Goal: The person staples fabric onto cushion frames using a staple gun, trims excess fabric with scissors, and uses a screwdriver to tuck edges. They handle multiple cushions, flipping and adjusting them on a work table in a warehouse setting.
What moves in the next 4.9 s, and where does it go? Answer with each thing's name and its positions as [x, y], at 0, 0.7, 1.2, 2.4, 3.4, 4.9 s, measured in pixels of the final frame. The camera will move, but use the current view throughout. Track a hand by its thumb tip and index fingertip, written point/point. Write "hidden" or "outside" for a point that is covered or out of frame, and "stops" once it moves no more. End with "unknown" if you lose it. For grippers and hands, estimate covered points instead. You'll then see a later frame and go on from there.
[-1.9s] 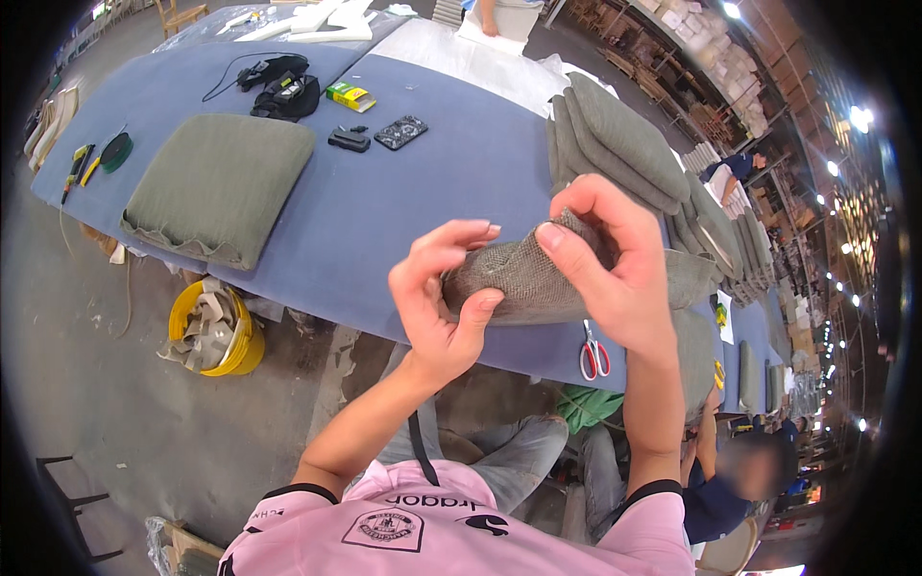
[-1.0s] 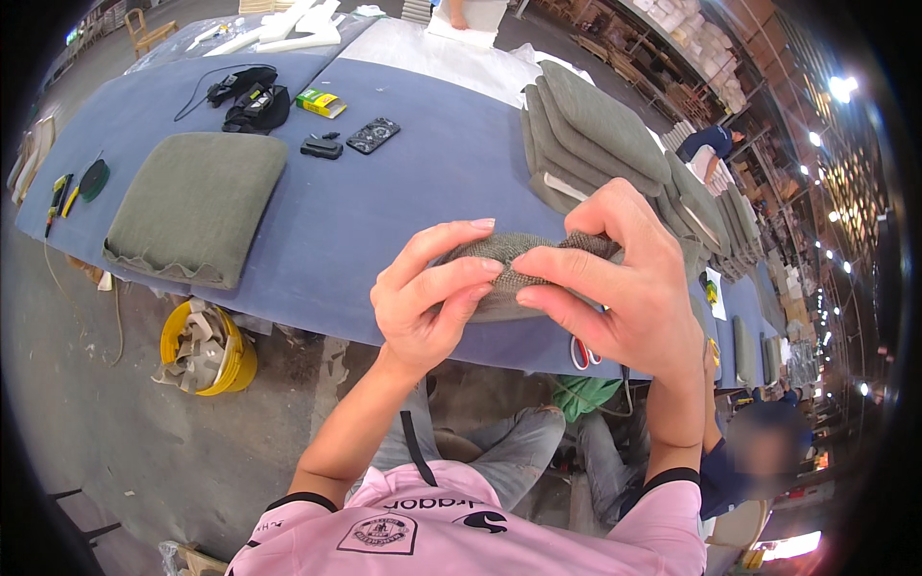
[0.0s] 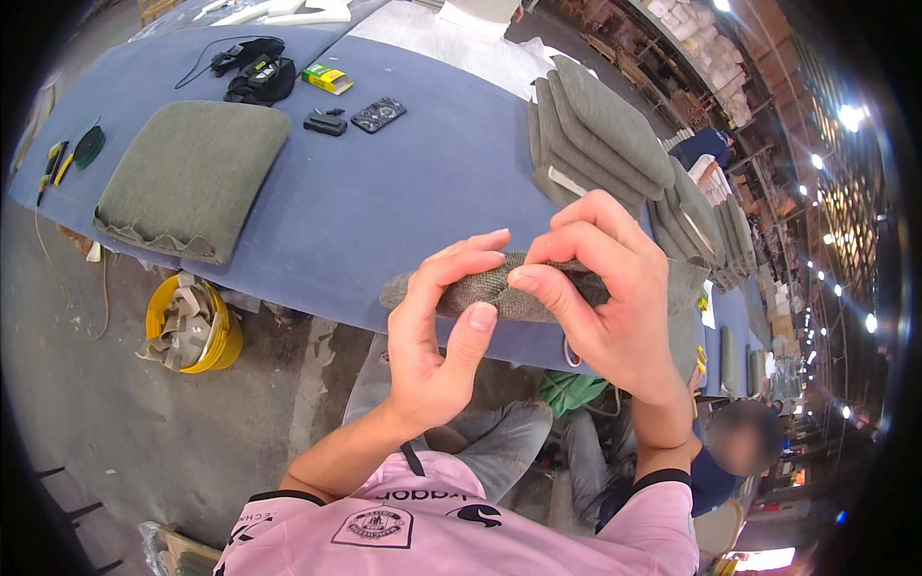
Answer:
grey-green fabric seat cushion: [516, 295] [550, 354] [550, 308] [601, 226] [589, 318] [545, 276]
yellow and blue screwdriver: hidden [599, 295] [599, 295] [599, 295] [604, 295] [706, 285]
left hand: [496, 311]/[479, 256] [483, 375]/[470, 364] [489, 383]/[484, 250] [644, 246]/[631, 244] [638, 330]/[641, 319] [622, 337]/[603, 304]
right hand: [517, 280]/[536, 263] [491, 370]/[517, 358] [507, 347]/[509, 371] [626, 247]/[611, 274] [617, 295]/[617, 292] [813, 287]/[804, 258]

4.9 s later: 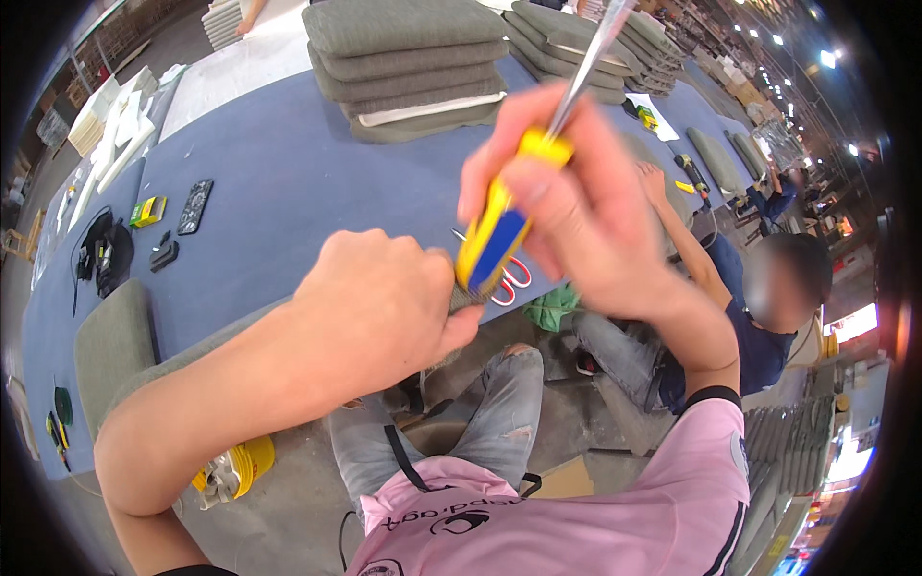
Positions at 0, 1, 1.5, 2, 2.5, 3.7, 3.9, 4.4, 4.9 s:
grey-green fabric seat cushion: [267, 338] [270, 334] [284, 329] [276, 321] [313, 346] [324, 309] [330, 315] [322, 250] [332, 267]
yellow and blue screwdriver: [540, 151] [506, 172] [651, 77] [474, 149] [785, 106] [687, 185] [674, 170] [485, 226] [488, 233]
left hand: [457, 311]/[402, 284] [464, 342]/[418, 309] [463, 323]/[419, 296] [452, 316]/[408, 287] [457, 282]/[413, 258] [442, 254]/[446, 201] [440, 254]/[442, 203] [442, 138]/[449, 109] [455, 183]/[461, 142]
right hand: [775, 24]/outside [568, 92]/[538, 105] [597, 107]/[562, 119] [481, 147]/[467, 132] [562, 128]/[557, 83] [694, 176]/[681, 158] [674, 163]/[657, 146] [495, 225]/[502, 218] [541, 210]/[556, 192]

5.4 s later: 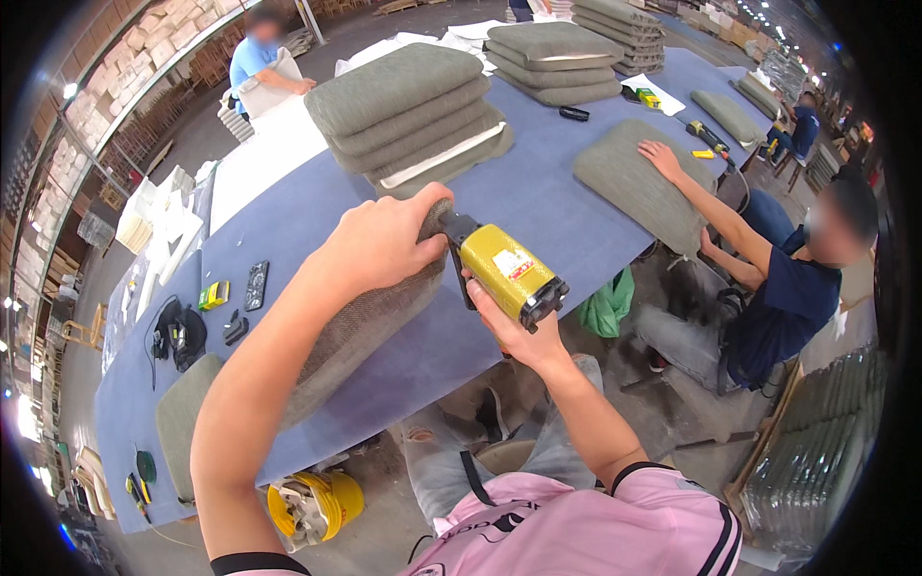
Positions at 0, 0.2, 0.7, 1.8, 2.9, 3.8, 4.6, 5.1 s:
grey-green fabric seat cushion: [363, 324] [366, 325] [366, 328] [422, 403] [396, 392] [402, 426] [401, 388] [392, 389]
yellow and black pneumatic staple gun: [501, 269] [498, 275] [474, 281] [580, 238] [564, 248] stops
left hand: [435, 243]/[442, 203] [430, 243]/[441, 202] [427, 238]/[439, 196] [550, 364]/[556, 355] [404, 317]/[404, 302] [411, 306]/[414, 299] [405, 314]/[411, 305] [408, 318]/[414, 310]
right hand: [472, 294]/[471, 283] [469, 302]/[469, 288] [470, 303]/[470, 285] [561, 265]/[571, 238] [592, 551]/[568, 571] [543, 575]/outside outside outside

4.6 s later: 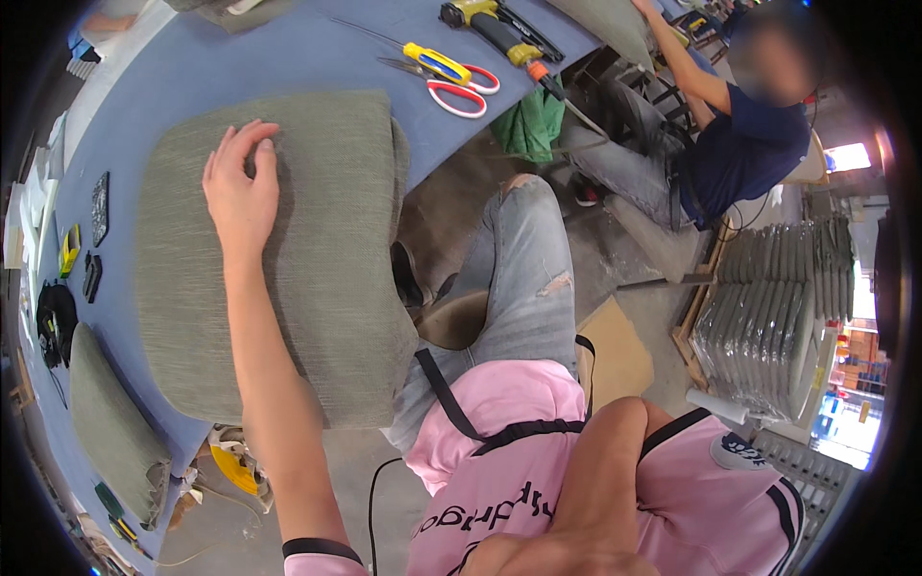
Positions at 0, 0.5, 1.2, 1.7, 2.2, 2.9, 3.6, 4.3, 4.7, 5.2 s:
grey-green fabric seat cushion: [281, 259] [270, 264] [265, 249] [265, 258] [267, 257] [269, 268] [251, 279] [224, 317] [230, 310] [221, 308]
yellow and blue screwdriver: [418, 53] [418, 53] [408, 43] [503, 13] [417, 31] [437, 49] [459, 38] stops
left hand: [263, 141]/[271, 129] [268, 147]/[277, 136] [269, 141]/[277, 134] [267, 146]/[272, 136] [266, 147]/[268, 134] [266, 146]/[265, 132] [246, 430]/[223, 419] [253, 230]/[226, 185] [302, 333]/[285, 320] [361, 361]/[327, 360]
right hand: outside outside [406, 54]/[423, 46] outside [420, 8]/[418, 16] [421, 45]/[431, 40] [329, 140]/[320, 102] [385, 362]/[376, 361] [370, 346]/[400, 352] [347, 344]/[380, 353]

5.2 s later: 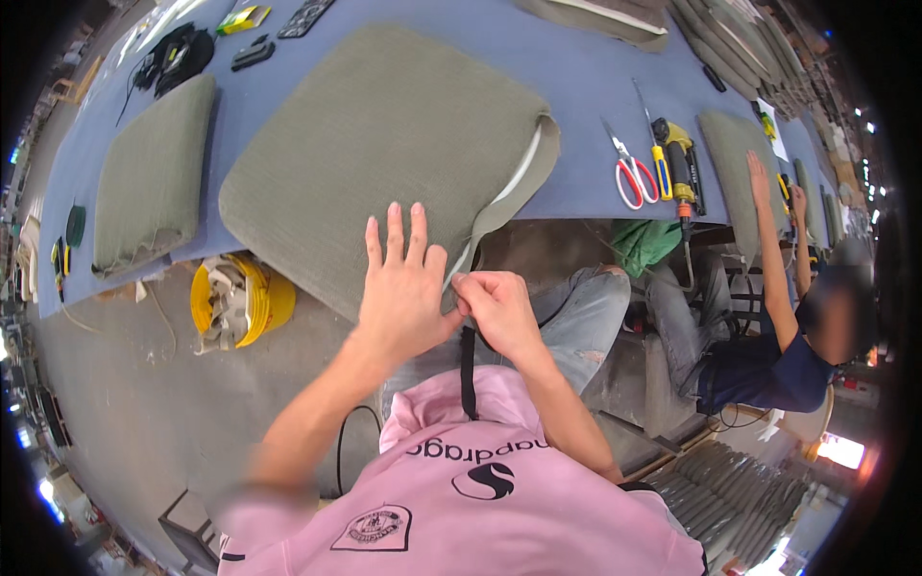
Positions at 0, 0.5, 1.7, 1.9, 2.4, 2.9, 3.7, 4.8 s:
grey-green fabric seat cushion: [386, 173] [402, 164] [406, 183] [401, 183] [390, 167] [382, 173] [373, 180] [389, 178]
yellow and black pneumatic staple gun: [678, 167] [684, 162] [484, 330] [473, 325] [631, 227] [623, 133] [623, 133] [514, 279]
left hand: [451, 299]/[431, 278] [444, 270]/[423, 272] [438, 265]/[415, 279] [439, 271]/[417, 285] [364, 298]/[344, 305] [477, 225]/[465, 218] [491, 232]/[468, 221] [497, 215]/[465, 218]
right hand: [459, 279]/[467, 305] [660, 159]/[676, 149] [480, 357]/[479, 313] [474, 352]/[480, 320] [613, 245]/[631, 216] [547, 206]/[555, 213] [577, 179]/[590, 164] [506, 308]/[518, 272]

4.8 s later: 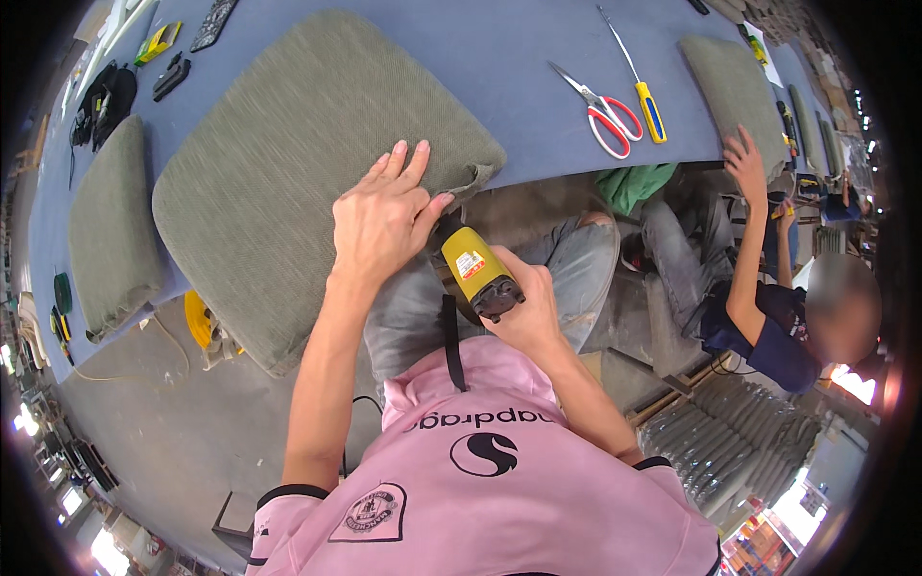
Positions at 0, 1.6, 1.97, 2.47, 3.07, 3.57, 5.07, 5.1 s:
yellow and black pneumatic staple gun: [475, 268] [523, 217] [524, 222] [515, 217] [512, 229] [506, 224] [497, 250] [501, 249]
left hand: [445, 199]/[410, 209] [484, 156]/[465, 155] [473, 168]/[447, 167] [474, 170]/[451, 169] [457, 177]/[433, 180] [456, 180]/[436, 183] [453, 165]/[427, 171] [456, 154]/[428, 161]
right hand: [473, 298]/[479, 259] [510, 249]/[524, 208] [506, 256]/[525, 209] [499, 249]/[507, 211] [496, 260]/[503, 217] [491, 252]/[499, 217] [488, 272]/[501, 230] [489, 276]/[501, 232]

